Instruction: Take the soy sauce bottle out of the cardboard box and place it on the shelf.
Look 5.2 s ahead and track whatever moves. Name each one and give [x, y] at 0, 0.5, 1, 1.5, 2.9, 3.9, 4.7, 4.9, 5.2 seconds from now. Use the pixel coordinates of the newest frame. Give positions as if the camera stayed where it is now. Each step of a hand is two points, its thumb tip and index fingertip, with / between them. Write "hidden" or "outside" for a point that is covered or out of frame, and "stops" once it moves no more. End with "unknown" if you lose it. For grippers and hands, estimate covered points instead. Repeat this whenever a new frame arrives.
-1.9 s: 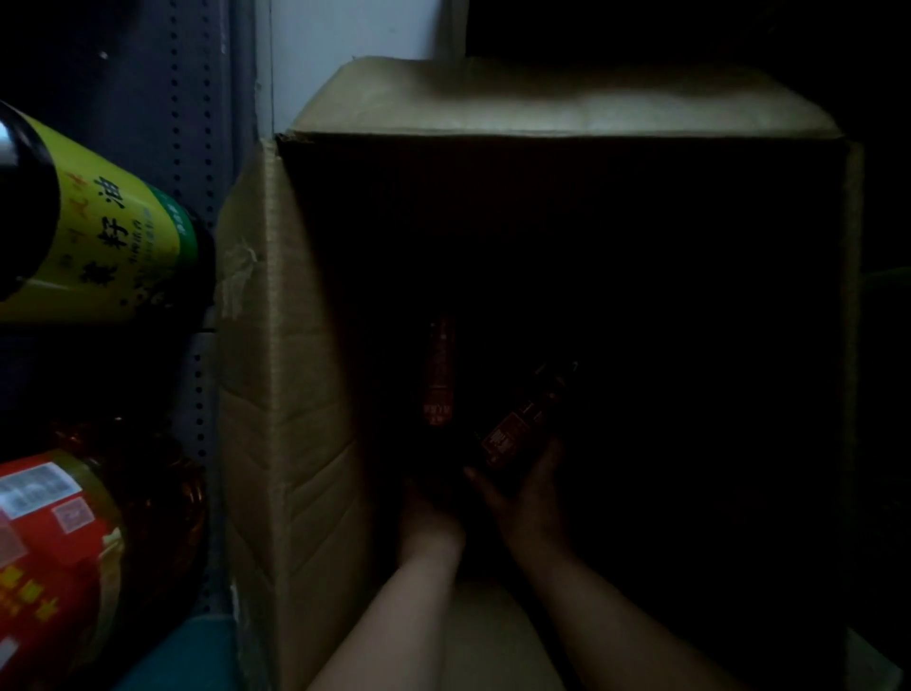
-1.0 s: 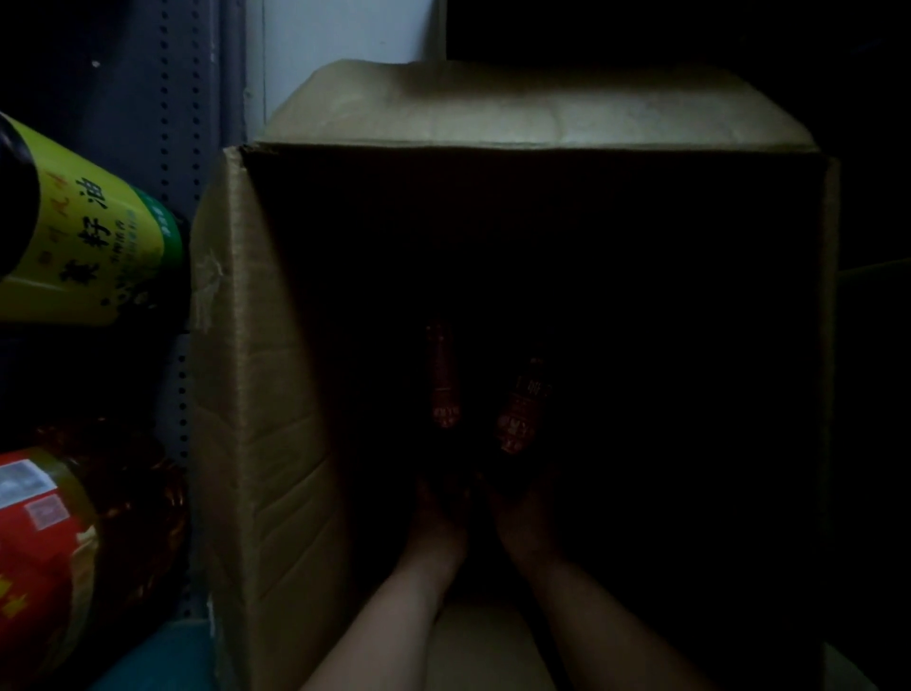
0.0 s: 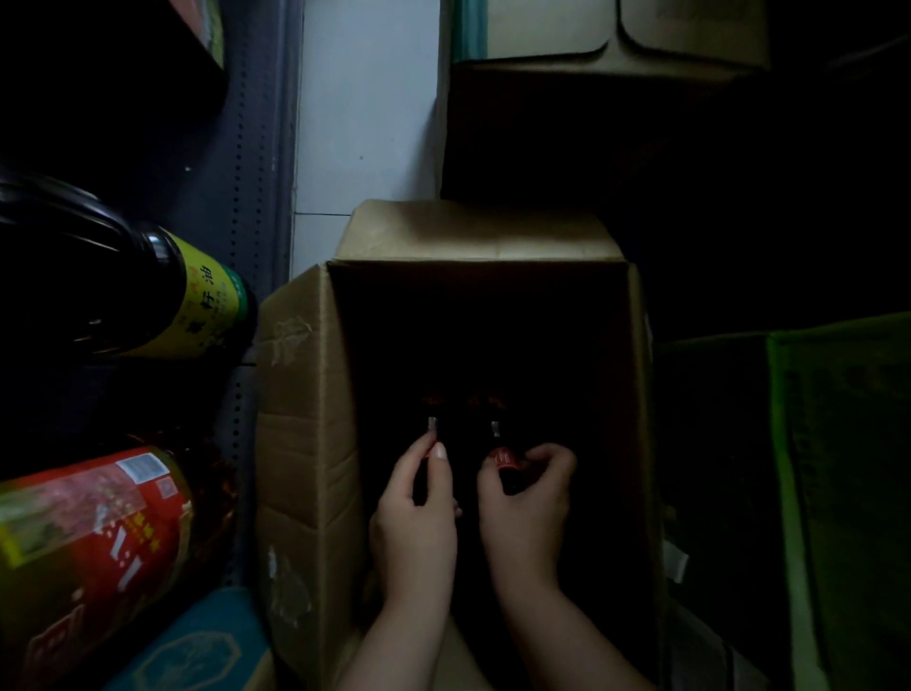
red-labeled soy sauce bottle: [434, 432] [419, 454] [427, 456] [455, 487] hidden hidden hidden hidden hidden
red-labeled soy sauce bottle: [497, 435] [484, 452] [490, 448] [595, 478] hidden hidden hidden hidden hidden
left hand: [440, 446]/[438, 426] [443, 461]/[422, 429] [444, 471]/[437, 432] [497, 525]/[491, 455] unknown
right hand: [485, 460]/[522, 446] [462, 463]/[473, 436] [471, 464]/[475, 425] [539, 512]/[562, 449] unknown

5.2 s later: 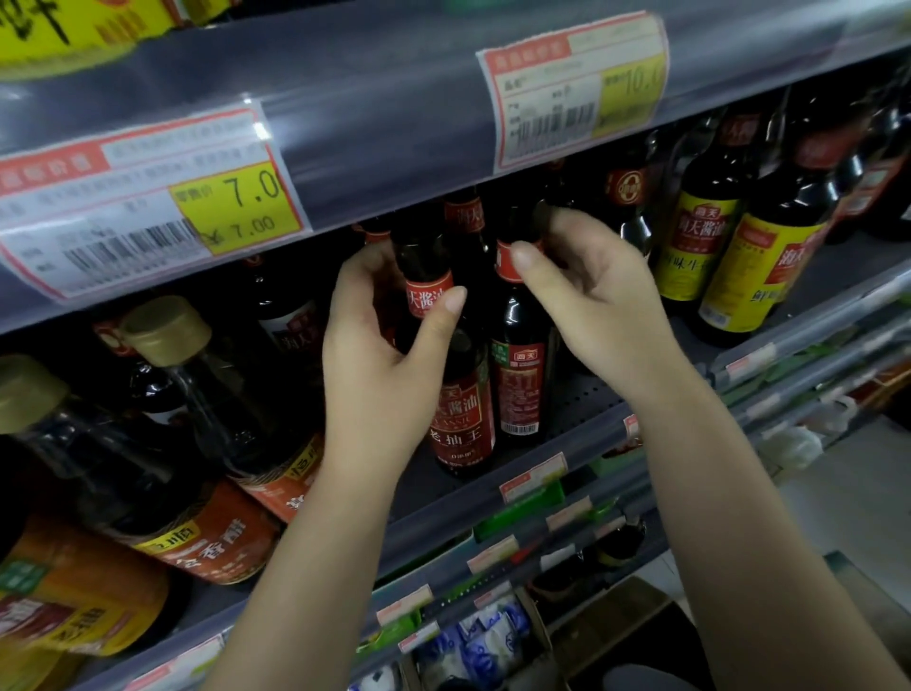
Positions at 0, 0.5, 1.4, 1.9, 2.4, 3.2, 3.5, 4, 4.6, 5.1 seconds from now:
red-labeled soy sauce bottle: [448, 363] [449, 358] [453, 359] [451, 359] [451, 363] [451, 365] [450, 363] [477, 369] hidden hidden
red-labeled soy sauce bottle: [521, 335] [524, 334] [531, 332] [528, 334] [526, 339] [523, 336] [522, 335] [549, 339] hidden hidden
left hand: [453, 284]/[406, 236] [443, 305]/[392, 238] [447, 305]/[397, 238] [444, 305]/[393, 233] [446, 306]/[391, 234] [452, 306]/[392, 241] [433, 317]/[365, 244] [771, 479]/[779, 440] [854, 613]/[860, 590] [721, 625]/[735, 602]
right hand: [510, 253]/[505, 217] [504, 263]/[522, 222] [522, 254]/[502, 216] [507, 261]/[497, 230] [476, 261]/[532, 243] [501, 282]/[523, 217] [527, 296]/[563, 226] [844, 457]/[862, 429] outside outside

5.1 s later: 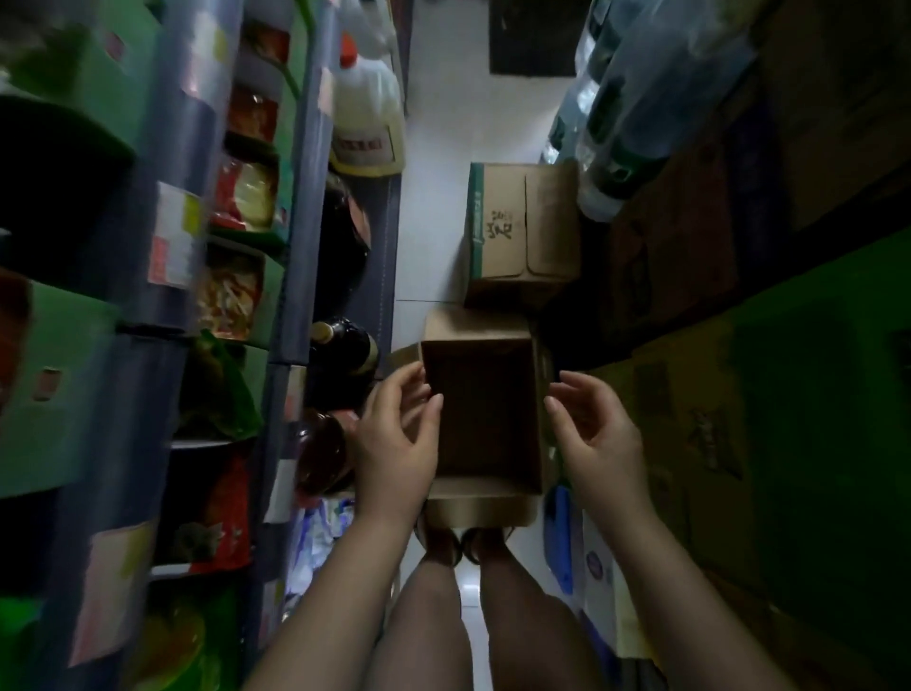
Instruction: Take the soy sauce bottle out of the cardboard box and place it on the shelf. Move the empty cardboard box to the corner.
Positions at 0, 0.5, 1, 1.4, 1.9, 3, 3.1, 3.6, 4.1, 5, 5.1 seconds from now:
open brown cardboard box: [478, 420] [478, 420] [476, 406] [473, 397] [477, 331] hidden hidden hidden hidden outside outside
left hand: [435, 399]/[424, 361] [445, 417]/[434, 391] [436, 436]/[417, 393] [424, 422]/[415, 379] [396, 376]/[373, 308] unknown
right hand: [550, 405]/[556, 372] [528, 415]/[540, 391] [523, 426]/[543, 392] [528, 411]/[538, 376] [579, 351]/[596, 291] unknown

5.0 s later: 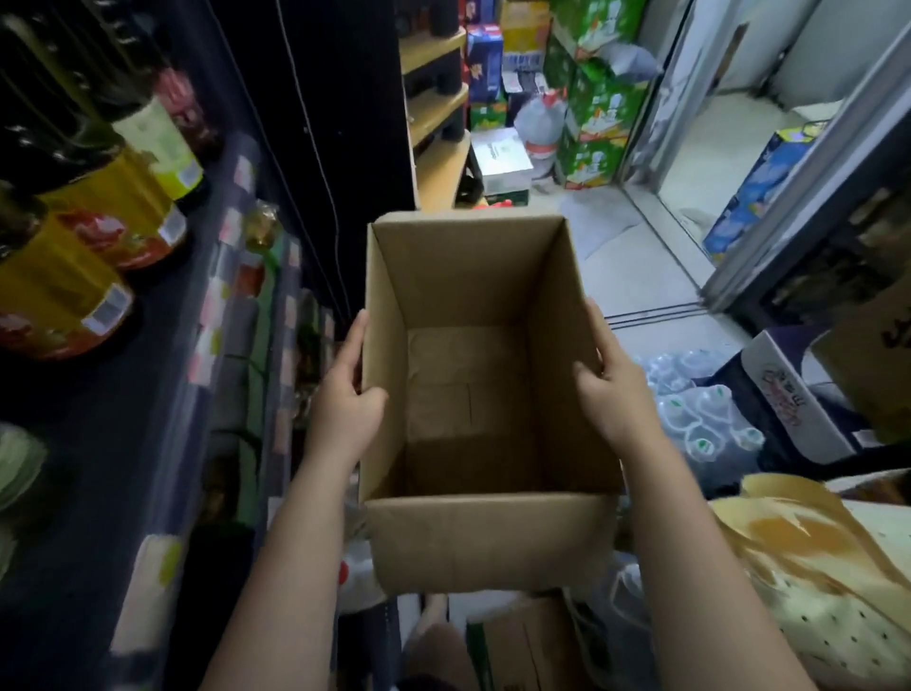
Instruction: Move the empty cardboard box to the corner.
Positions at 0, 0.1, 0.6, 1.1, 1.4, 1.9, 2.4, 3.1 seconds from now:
open brown cardboard box: [481, 382] [486, 349] [498, 253] [524, 254] [537, 226] [584, 264] [558, 332] [546, 376]
left hand: [381, 384]/[360, 306] [399, 346]/[385, 273] [429, 252]/[427, 191] [468, 234]/[483, 174] [489, 218]/[513, 173] [541, 245]/[578, 219] [542, 310]/[561, 297] [522, 355]/[540, 341]
right hand: [579, 366]/[587, 292] [581, 342]/[590, 273] [577, 260]/[596, 207] [596, 271]/[625, 228] [590, 255]/[619, 225] [615, 304]/[650, 290] [568, 370]/[601, 364] [550, 409]/[577, 400]

